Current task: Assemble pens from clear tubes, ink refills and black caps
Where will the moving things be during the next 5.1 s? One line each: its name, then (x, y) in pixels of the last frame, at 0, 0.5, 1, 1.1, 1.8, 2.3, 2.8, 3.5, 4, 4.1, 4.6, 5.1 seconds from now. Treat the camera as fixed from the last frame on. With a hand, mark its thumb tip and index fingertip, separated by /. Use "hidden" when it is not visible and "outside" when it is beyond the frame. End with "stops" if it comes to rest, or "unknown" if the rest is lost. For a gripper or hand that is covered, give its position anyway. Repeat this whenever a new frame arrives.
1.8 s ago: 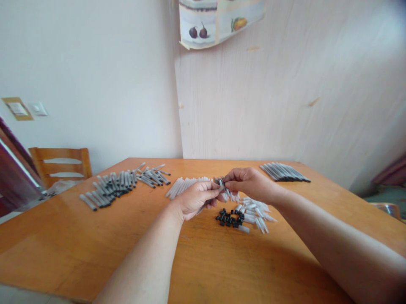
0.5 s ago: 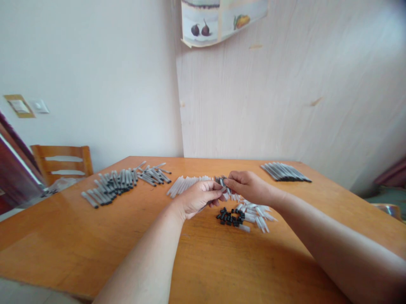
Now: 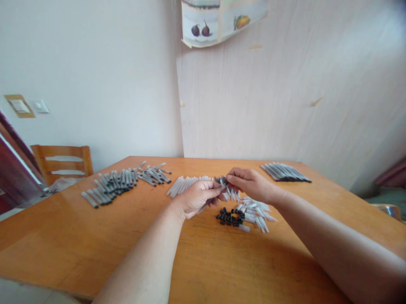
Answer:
black end cap: hidden hidden hidden hidden hidden (229, 176) (229, 178) (230, 177) (230, 172) (228, 168) (218, 165) (213, 165)
left hand: (223, 191)/(225, 194) (223, 190)/(224, 190) (224, 189)/(222, 195) (225, 192)/(221, 193) (223, 191)/(219, 192) (221, 185)/(221, 193) (224, 188)/(220, 190) (223, 189)/(221, 194) (227, 188)/(225, 192) (226, 186)/(224, 190) (224, 184)/(221, 186) (223, 183)/(220, 185)
right hand: (227, 178)/(229, 186) (225, 182)/(229, 187) (228, 176)/(232, 182) (227, 177)/(232, 183) (228, 176)/(233, 182) (230, 173)/(233, 180) (229, 176)/(233, 181) (230, 174)/(233, 178) (236, 173)/(237, 179) (240, 184)/(241, 188) (246, 228)/(249, 227) (248, 223)/(255, 233)

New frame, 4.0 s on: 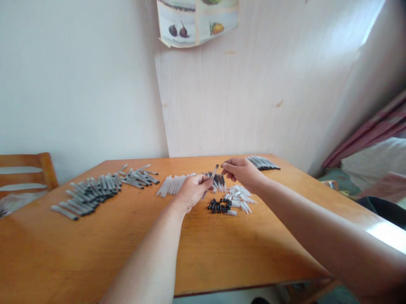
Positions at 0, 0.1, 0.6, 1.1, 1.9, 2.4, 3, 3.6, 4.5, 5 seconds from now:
clear pen tube with refill: (213, 177) (210, 178) (208, 179) (207, 180) (209, 179) (208, 179) (206, 178) (202, 178) (206, 176) (220, 183)
black end cap: (217, 166) (214, 163) (205, 161) (201, 162) (197, 162) (197, 162) (195, 163) (189, 164) (197, 159) hidden
clear pen cap: (232, 213) (232, 213) (233, 211) (234, 210) (219, 195) (217, 193) (215, 191) (213, 190) (214, 190) hidden
left hand: (215, 181)/(214, 185) (214, 180)/(213, 183) (212, 178)/(210, 180) (211, 177)/(209, 179) (211, 176)/(209, 178) (212, 175)/(209, 177) (211, 175)/(208, 178) (205, 175)/(203, 177) (210, 174)/(208, 174) (218, 186)/(224, 182)
right hand: (222, 167)/(223, 172) (226, 177)/(227, 179) (233, 213)/(236, 212) (235, 208)/(241, 215) (219, 196)/(221, 202) (217, 194)/(220, 199) (216, 192)/(218, 197) (236, 217)/(236, 220) (230, 192)/(230, 195) (232, 181)/(229, 183)

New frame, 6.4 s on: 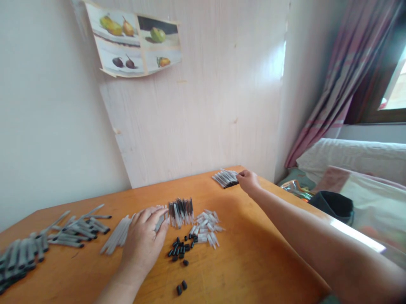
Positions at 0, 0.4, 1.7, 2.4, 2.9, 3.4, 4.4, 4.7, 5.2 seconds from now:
left hand: (168, 220)/(168, 210) (165, 220)/(167, 211) (163, 220)/(164, 212) (125, 218)/(128, 212) (118, 221)/(120, 216) (122, 225)/(122, 222) (139, 229)/(144, 222) (155, 227)/(160, 218) (151, 230)/(153, 222)
right hand: (239, 177)/(238, 180) (236, 177)/(236, 180) (238, 178)/(237, 183) (229, 178)/(231, 185) (224, 182)/(229, 189) (221, 185)/(227, 191) stops

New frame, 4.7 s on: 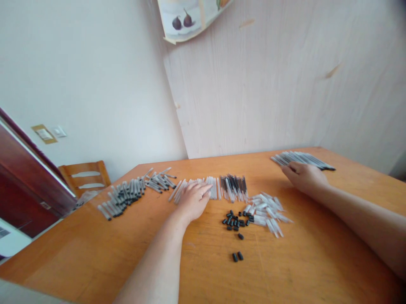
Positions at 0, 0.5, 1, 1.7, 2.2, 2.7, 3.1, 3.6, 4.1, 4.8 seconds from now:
left hand: (208, 192)/(212, 186) (205, 194)/(206, 187) (202, 192)/(205, 188) (207, 197)/(210, 190) (194, 187)/(197, 182) (169, 181)/(171, 178) (163, 183)/(166, 181) (167, 181)/(169, 178) (179, 185)/(181, 183) (194, 193)/(193, 196)
right hand: (283, 167)/(292, 177) (283, 168)/(293, 177) (282, 168)/(291, 177) (282, 168)/(291, 177) (280, 168)/(291, 177) (273, 165)/(284, 174) (253, 174)/(248, 171) (256, 192)/(259, 198) (263, 197)/(272, 206) (264, 198)/(263, 196)

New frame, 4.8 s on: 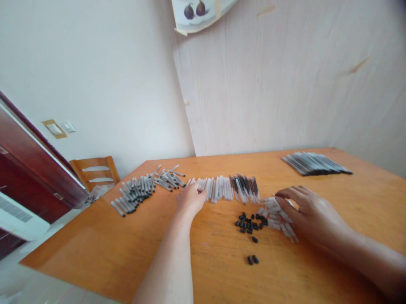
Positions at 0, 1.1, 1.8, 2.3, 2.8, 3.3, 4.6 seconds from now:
empty clear pen tube: hidden hidden hidden (207, 190) (211, 176) (216, 172) (247, 194)
left hand: (205, 192)/(203, 195) (206, 195)/(204, 197) (209, 194)/(206, 198) (206, 198)/(204, 197) (207, 184)/(208, 190) (217, 182)/(219, 184) (234, 193)/(233, 188)
right hand: (279, 201)/(277, 199) (279, 201)/(274, 200) (279, 201)/(274, 201) (279, 200)/(274, 200) (279, 200)/(275, 201) (279, 201)/(275, 202) (275, 201)/(269, 200)

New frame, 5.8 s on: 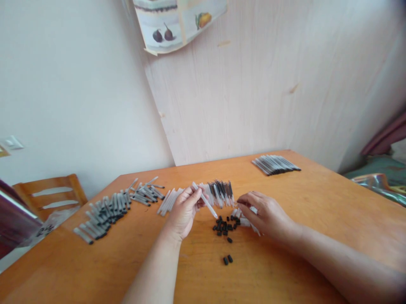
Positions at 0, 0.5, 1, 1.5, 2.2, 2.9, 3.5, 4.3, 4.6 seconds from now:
empty clear pen tube: (206, 201) (189, 199) (194, 203) (193, 202) (193, 203) (198, 199) (206, 200) (210, 205) (215, 209)
black ink refill: hidden hidden hidden hidden (223, 191) (230, 179) (236, 187) (231, 193) (229, 197)
left hand: (202, 191)/(203, 191) (191, 188)/(195, 190) (197, 191)/(202, 193) (197, 191)/(202, 193) (198, 191)/(202, 193) (202, 193)/(206, 192) (212, 202)/(216, 201) (215, 210)/(221, 206) (218, 213)/(224, 214)
right hand: (242, 206)/(239, 205) (246, 197)/(249, 203) (234, 202)/(236, 205) (222, 200)/(226, 200) (223, 203)/(227, 203) (243, 182)/(241, 180) (251, 182)/(252, 177) (248, 181)/(250, 182) (244, 182)/(245, 185)

